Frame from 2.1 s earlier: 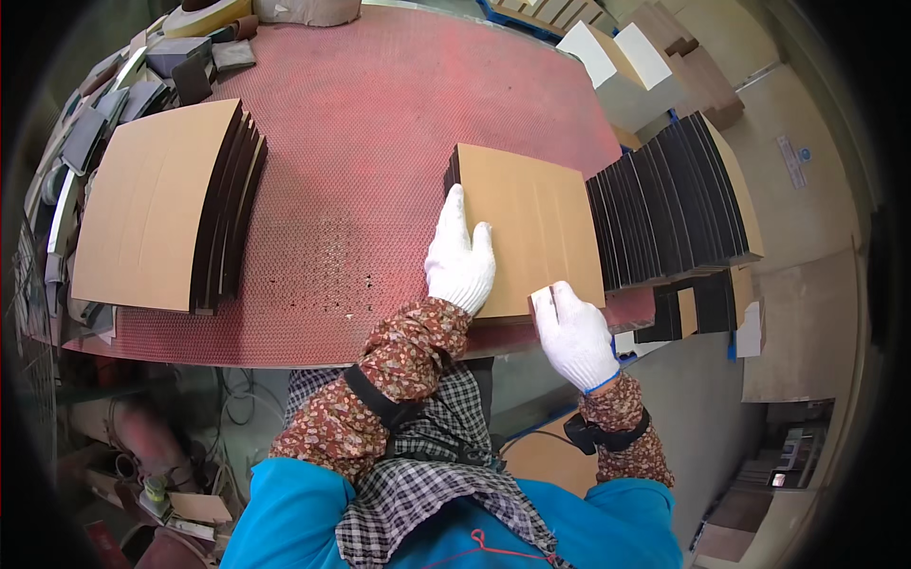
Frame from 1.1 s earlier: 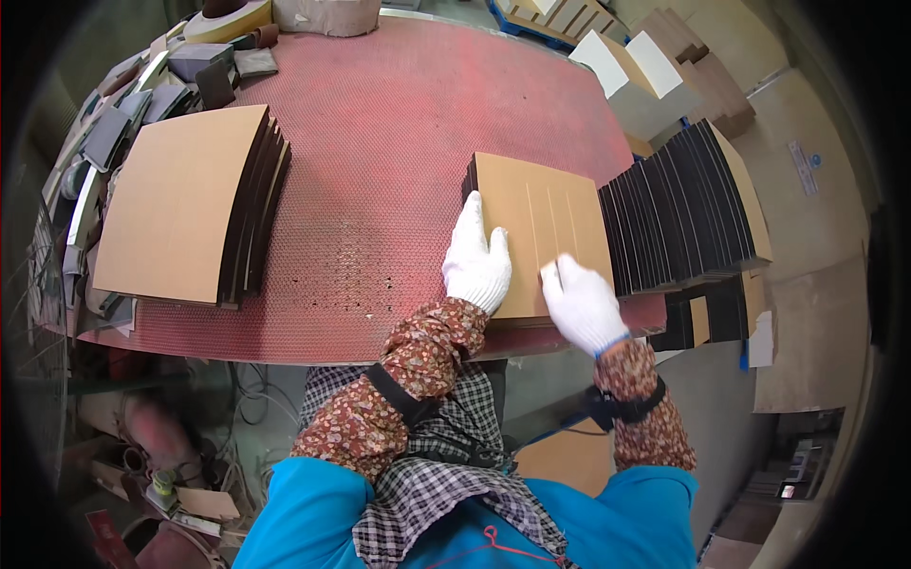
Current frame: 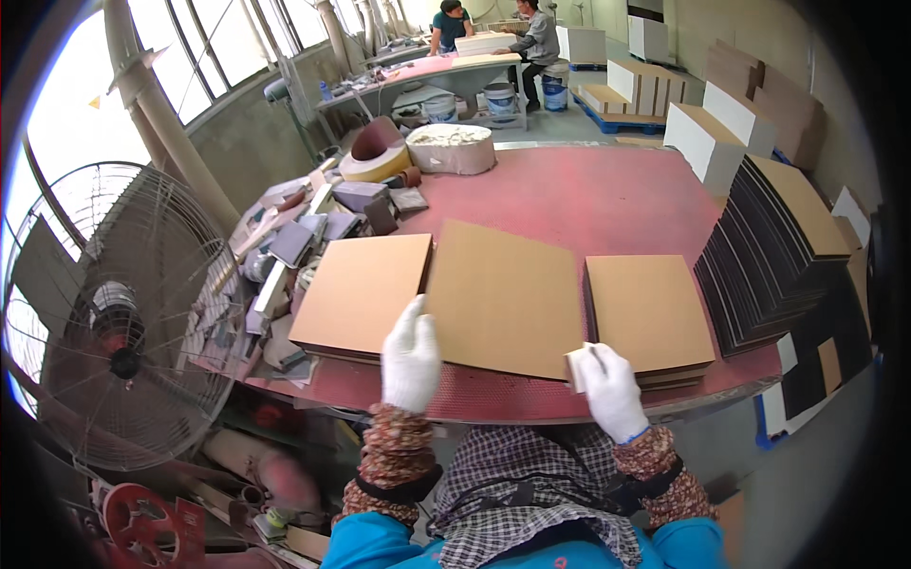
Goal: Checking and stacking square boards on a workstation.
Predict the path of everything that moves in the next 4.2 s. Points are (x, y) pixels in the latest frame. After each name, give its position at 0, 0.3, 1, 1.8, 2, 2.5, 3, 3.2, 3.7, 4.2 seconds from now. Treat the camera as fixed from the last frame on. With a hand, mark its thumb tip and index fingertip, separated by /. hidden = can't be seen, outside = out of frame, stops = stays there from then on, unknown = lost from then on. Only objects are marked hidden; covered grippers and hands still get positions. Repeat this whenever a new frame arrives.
small sanding block: (575, 367) (441, 365) (545, 353) (689, 349) (681, 318) (672, 280) (679, 363) (675, 348) (655, 271) (667, 373)
tan square board: (504, 300) (391, 299) (365, 291) stops
left hand: (424, 317)/(421, 298) (337, 333)/(322, 321) (378, 341)/(366, 311) (615, 322)/(586, 291) stops
right hand: (582, 350)/(578, 350) (438, 365)/(437, 350) (544, 362)/(545, 351) (690, 345)/(698, 349) (681, 317)/(689, 320) (672, 281)/(681, 282) (677, 363)/(688, 363) (672, 346)/(683, 347) (656, 270)/(665, 273) (667, 370)/(676, 373)

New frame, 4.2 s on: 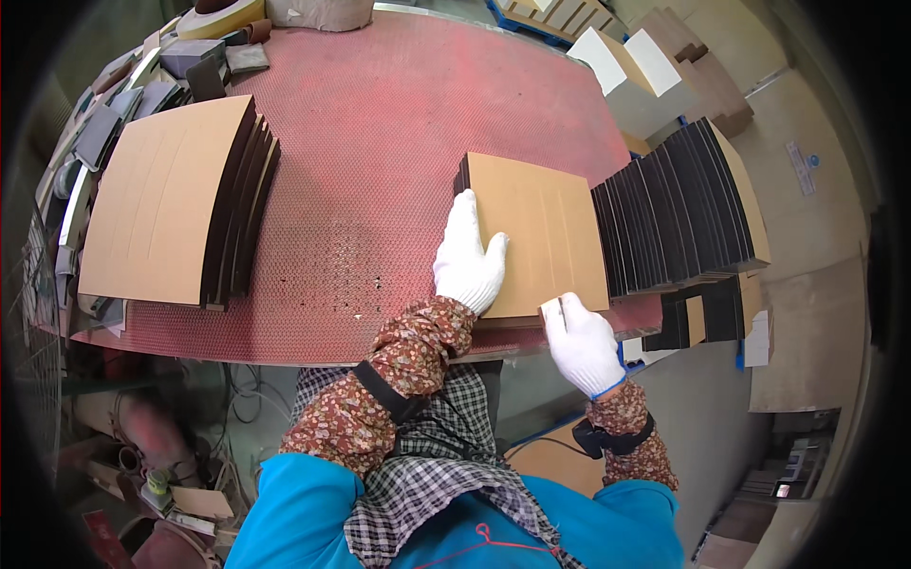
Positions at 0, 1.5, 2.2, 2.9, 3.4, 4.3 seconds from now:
small sanding block: (548, 310) (527, 180) (537, 226) (538, 307) (577, 299) (262, 317)
tan square board: (537, 232) (537, 232) (537, 232) (537, 232) (523, 242) (160, 215)
left hand: (496, 238)/(462, 195) (500, 241)/(464, 198) (499, 243)/(463, 200) (490, 237)/(453, 198) (462, 263)/(439, 231) (115, 264)/(101, 257)
right hand: (549, 308)/(558, 311) (529, 176)/(538, 182) (535, 223)/(546, 230) (546, 297)/(550, 303) (584, 292)/(584, 302) (252, 298)/(255, 274)

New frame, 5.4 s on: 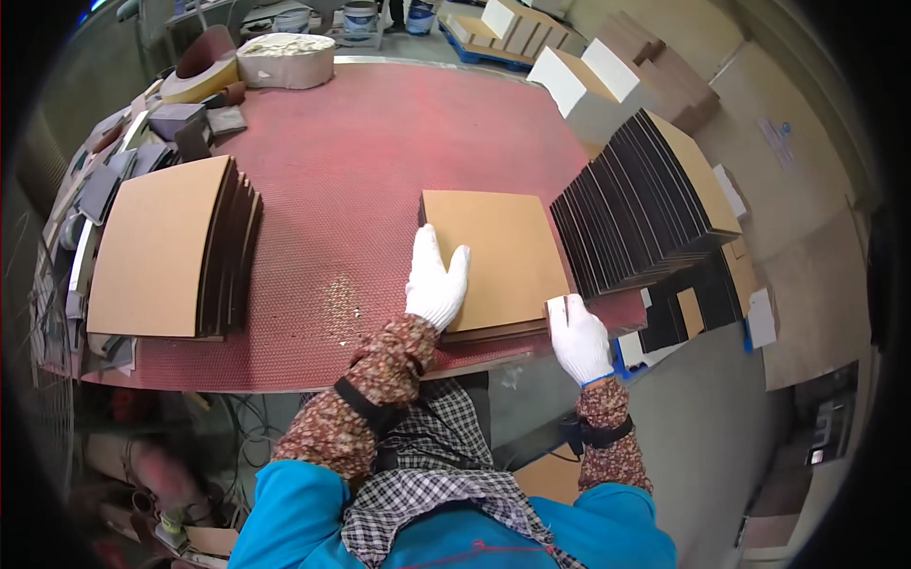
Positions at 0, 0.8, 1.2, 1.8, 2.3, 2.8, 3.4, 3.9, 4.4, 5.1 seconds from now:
small sanding block: (554, 309) (528, 250) (519, 221) (529, 306) (504, 209) (525, 313) (488, 220) (503, 281) (565, 304) (442, 324)
tan square board: (494, 257) (494, 257) (494, 257) (494, 257) (494, 257) (494, 257) (494, 257) (494, 257) (501, 258) (314, 256)
left hand: (461, 259)/(428, 230) (453, 266)/(419, 233) (456, 264)/(421, 233) (461, 264)/(426, 233) (460, 266)/(425, 234) (460, 262)/(424, 231) (464, 266)/(426, 236) (466, 260)/(429, 232) (459, 282)/(430, 252) (231, 280)/(219, 261)
right hand: (553, 313)/(557, 304) (529, 250)/(538, 253) (522, 229)/(531, 221) (525, 307)/(536, 308) (504, 206)/(514, 210) (524, 312)/(535, 314) (488, 219)/(499, 223) (504, 279)/(515, 284) (569, 298)/(573, 304) (444, 310)/(438, 311)

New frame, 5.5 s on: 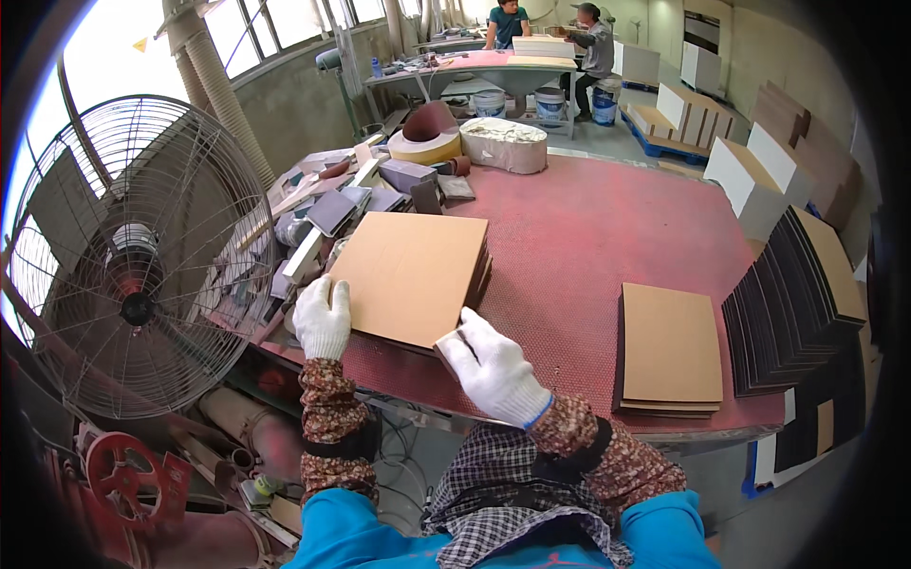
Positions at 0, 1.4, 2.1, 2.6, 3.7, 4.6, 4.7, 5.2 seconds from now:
small sanding block: (450, 350) (695, 371) (693, 339) (695, 340) (680, 323) (671, 381) (671, 367) (665, 310)
left hand: (342, 284)/(328, 278) (630, 346)/(610, 317) (631, 343)/(612, 315) unknown
right hand: (445, 341)/(450, 325) (696, 370)/(702, 375) (694, 339)/(700, 342) (696, 337)/(702, 343) (681, 322)/(689, 329) (666, 383)/(676, 385) (667, 365)/(676, 371) (668, 320)/(672, 314)

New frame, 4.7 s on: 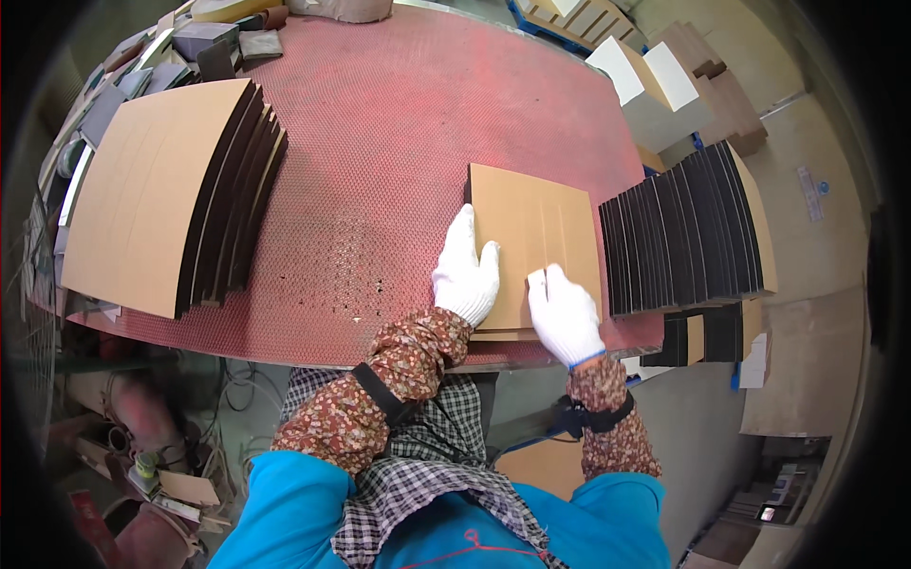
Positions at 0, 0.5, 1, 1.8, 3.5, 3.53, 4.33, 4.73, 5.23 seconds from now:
small sanding block: (535, 280) (527, 202) (543, 275) (522, 338) (568, 316) (565, 317) (558, 228) (559, 260) (548, 310)
tan square board: (532, 248) (532, 248) (532, 248) (480, 287) (134, 182) stops
left hand: (489, 245)/(463, 208) (494, 244)/(473, 206) (462, 219)/(439, 189) (384, 276)/(384, 247) (486, 255)/(452, 216) (490, 256)/(455, 218) (479, 270)/(454, 227) (482, 264)/(456, 222) unknown
right hand: (532, 279)/(542, 284) (531, 215)/(537, 209) (528, 300)/(533, 299) (528, 335)/(521, 344) (567, 322)/(570, 316) (568, 323)/(570, 317) (557, 228)/(565, 231) (563, 262)/(568, 265) (546, 306)/(556, 311)

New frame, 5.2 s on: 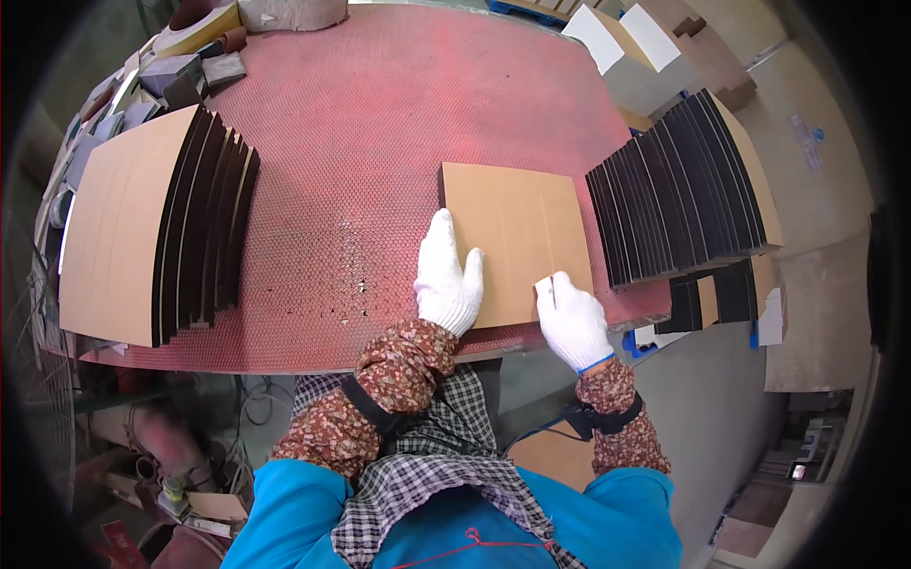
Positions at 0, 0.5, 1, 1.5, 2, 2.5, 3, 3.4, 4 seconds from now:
small sanding block: (542, 289) (525, 191) (526, 304) (507, 197) (517, 264) (562, 288) (544, 318) (514, 320) (175, 346)
tan square board: (514, 243) (514, 243) (514, 243) (514, 243) (514, 243) (519, 244) (499, 258) (408, 230) (119, 232)
right hand: (539, 285)/(551, 289) (526, 190)/(536, 194) (525, 306)/(539, 308) (508, 195)/(519, 201) (517, 265)/(527, 270) (569, 282)/(571, 291) (553, 314)/(549, 320) (526, 305)/(509, 307) (162, 343)/(162, 295)

